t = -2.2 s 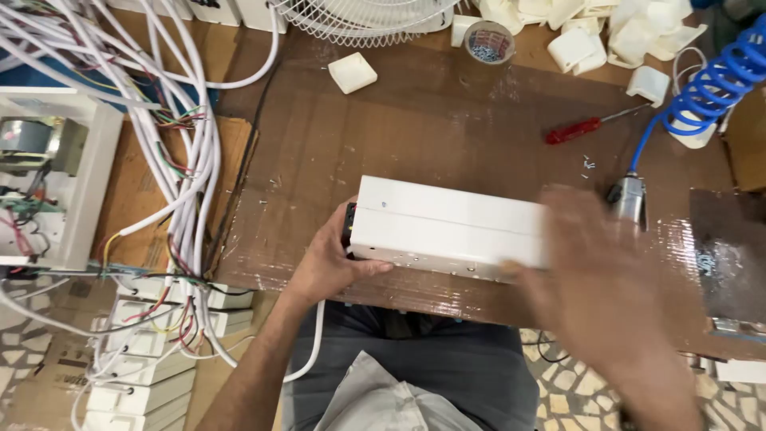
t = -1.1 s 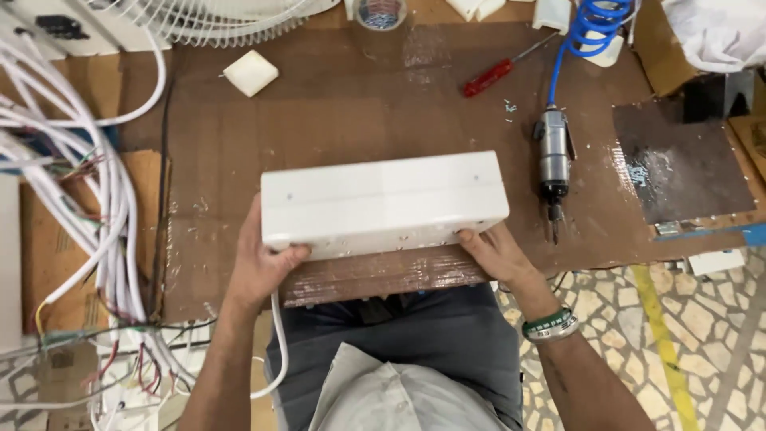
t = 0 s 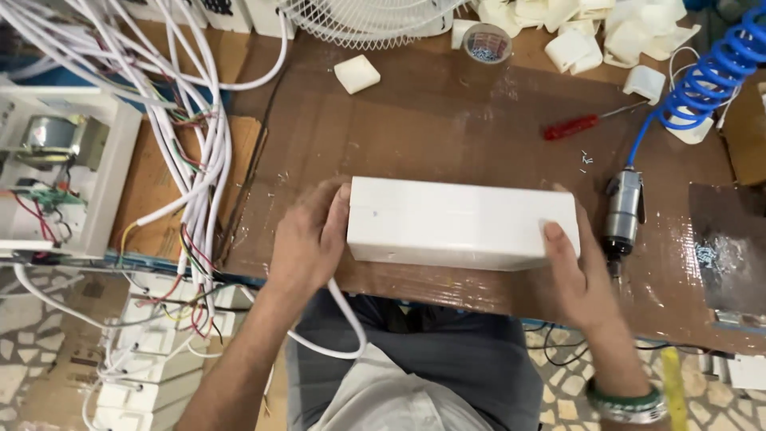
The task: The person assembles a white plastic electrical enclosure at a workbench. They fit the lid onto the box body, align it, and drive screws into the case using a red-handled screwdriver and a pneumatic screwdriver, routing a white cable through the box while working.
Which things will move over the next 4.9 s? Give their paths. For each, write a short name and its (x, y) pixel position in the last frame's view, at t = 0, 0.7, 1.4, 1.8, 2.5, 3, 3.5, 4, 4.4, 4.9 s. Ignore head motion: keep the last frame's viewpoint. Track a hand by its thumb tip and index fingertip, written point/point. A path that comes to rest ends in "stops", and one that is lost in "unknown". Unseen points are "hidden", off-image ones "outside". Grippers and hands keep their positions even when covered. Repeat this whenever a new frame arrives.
white plastic enclosure with cable: (462, 224) (449, 218) (455, 215) (460, 213) (460, 186) (439, 191) (484, 166) (472, 172) (483, 139) (502, 160)
left hand: (349, 191)/(355, 184) (357, 203)/(350, 176) (353, 203)/(351, 175) (362, 242)/(344, 185) (432, 215)/(444, 120) (498, 358)/(480, 332) (488, 173)/(433, 51) (504, 330)/(430, 156) (441, 215)/(456, 98) (467, 199)/(475, 103)
right hand: (547, 225)/(554, 183) (526, 245)/(545, 192) (532, 245)/(552, 199) (544, 234)/(548, 193) (528, 233)/(539, 192) (471, 244)/(503, 146) (483, 258)/(569, 170) (451, 286)/(510, 197) (477, 249)/(493, 185) (591, 56)/(587, 59)

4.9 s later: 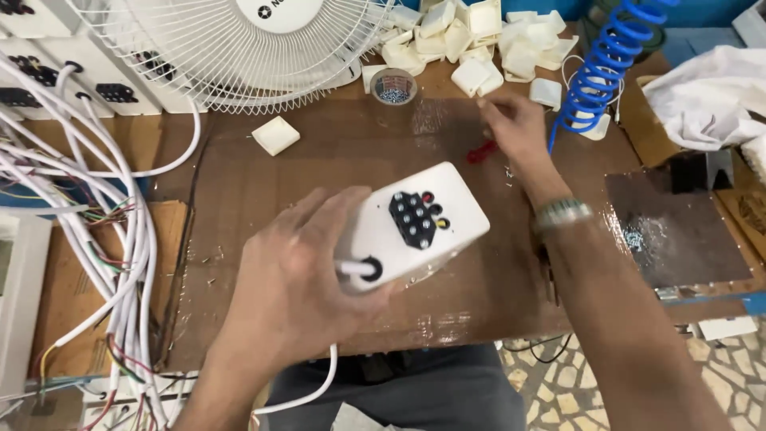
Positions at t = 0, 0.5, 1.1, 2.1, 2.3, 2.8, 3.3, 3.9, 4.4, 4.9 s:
white plastic enclosure with cable: (401, 233) (390, 231) (404, 244) (403, 256) (400, 253) (397, 238) (400, 247) (391, 254) (396, 219) (394, 209)
small white plastic terminal cover: (472, 75) (462, 68) (471, 179) (418, 225) (417, 227) (409, 211) (409, 215) (403, 225) (410, 194) (407, 183)
left hand: (379, 274)/(362, 190) (374, 285)/(355, 188) (385, 270)/(383, 175) (371, 224)/(373, 138) (377, 223)/(353, 133) (366, 215)/(355, 140) (365, 202)/(360, 153) (359, 230)/(353, 160) (345, 222)/(352, 144) (408, 254)/(356, 140)
right hand: (482, 104)/(480, 105) (471, 87)/(477, 59) (459, 203)/(460, 126) (442, 277)/(412, 158) (426, 273)/(390, 188) (412, 260)/(394, 181) (406, 257)/(388, 186) (413, 276)/(389, 193) (411, 266)/(394, 180) (416, 248)/(395, 165)

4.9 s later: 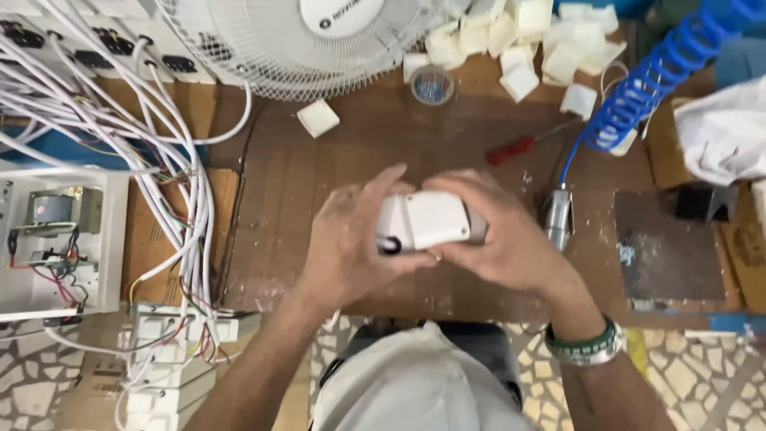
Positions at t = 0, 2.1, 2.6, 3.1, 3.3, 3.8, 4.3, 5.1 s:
white plastic enclosure with cable: (421, 224) (454, 157) (446, 165) (454, 148) (454, 147) (455, 149) (455, 165) (457, 171)
small white plastic terminal cover: (436, 219) (482, 141) (476, 149) (477, 144) (479, 141) (475, 146) (475, 167) (469, 171)
left hand: (427, 258)/(400, 168) (464, 177)/(455, 120) (456, 183)/(449, 124) (451, 184)/(448, 112) (452, 183)/(448, 112) (450, 179)/(457, 120) (471, 198)/(472, 132) (460, 196)/(466, 140)
right hand: (434, 256)/(428, 188) (623, 335)/(668, 297) (463, 186)/(468, 121) (478, 178)/(484, 114) (476, 178)/(485, 114) (482, 185)/(488, 117) (488, 210)/(487, 140) (486, 214)/(488, 146)

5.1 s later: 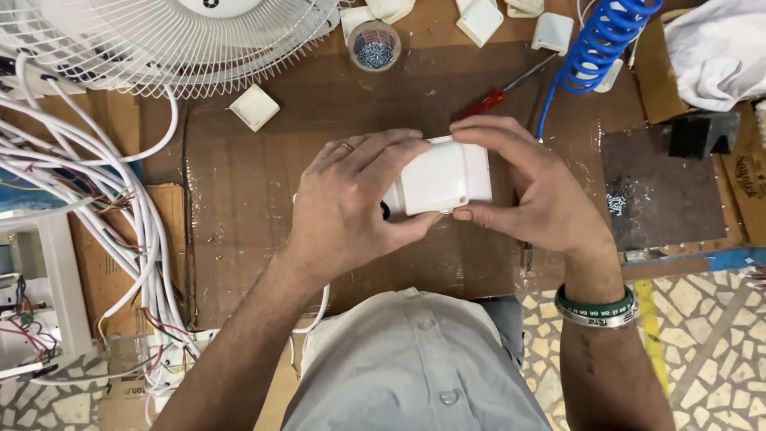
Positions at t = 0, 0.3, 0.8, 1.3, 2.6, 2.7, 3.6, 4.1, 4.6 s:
right hand: (461, 222)/(452, 142) (461, 220)/(451, 144) (463, 217)/(452, 138) (526, 139)/(532, 96) (503, 140)/(505, 138) (499, 137)/(504, 139) (508, 142)/(503, 142) (505, 151)/(509, 147) (527, 149)/(527, 139)

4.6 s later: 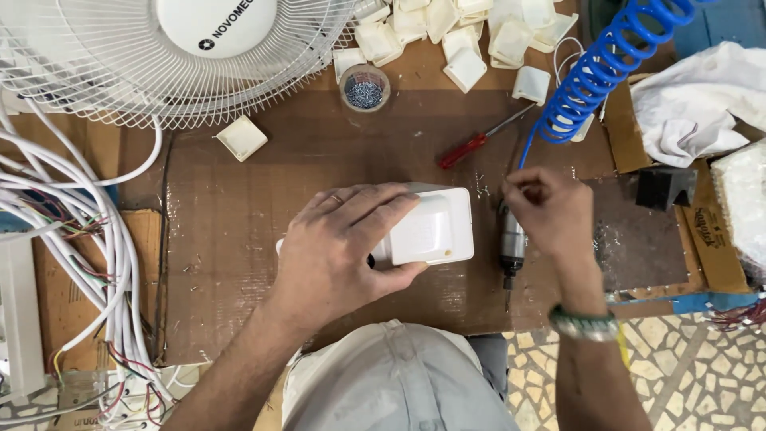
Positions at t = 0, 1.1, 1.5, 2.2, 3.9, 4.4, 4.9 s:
red-handled screwdriver: (482, 139) (482, 139) (482, 139) (482, 139) hidden (624, 303) (561, 295)
small metal screw: (507, 183) (460, 254) (453, 257) (449, 251) (453, 255) (453, 249) (445, 253)
right hand: (509, 192)/(509, 182) (471, 271)/(465, 254) (462, 273)/(457, 254) (458, 262)/(456, 247) unknown

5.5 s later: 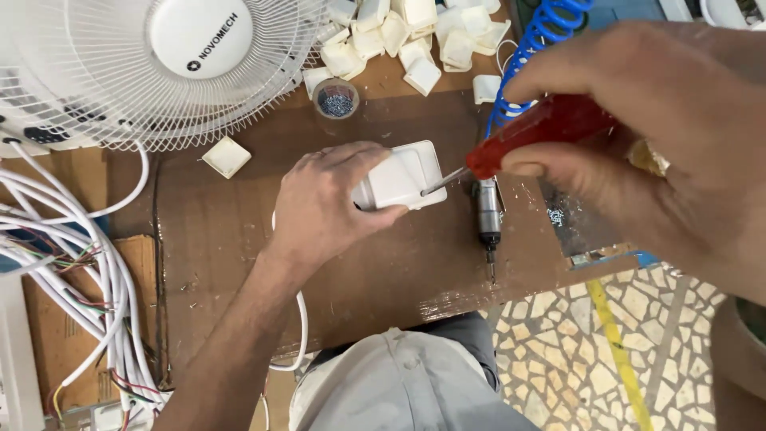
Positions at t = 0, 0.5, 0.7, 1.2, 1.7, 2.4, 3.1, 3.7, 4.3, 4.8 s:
small white plastic terminal cover: (396, 177) (408, 177) (407, 175) (406, 175) (401, 177) (402, 177) (403, 177) (407, 179) stops
red-handled screwdriver: (511, 158) (541, 153) (533, 148) (522, 145) (500, 152) (500, 153) (497, 134) (553, 54) (421, 220) (421, 220)
left hand: (392, 206)/(383, 153) (406, 207)/(396, 152) (405, 208)/(395, 153) (403, 206)/(394, 154) (399, 207)/(390, 155) (399, 209)/(389, 155) (401, 207)/(391, 155) (400, 205)/(390, 153) (409, 207)/(398, 150) (412, 208)/(398, 149)

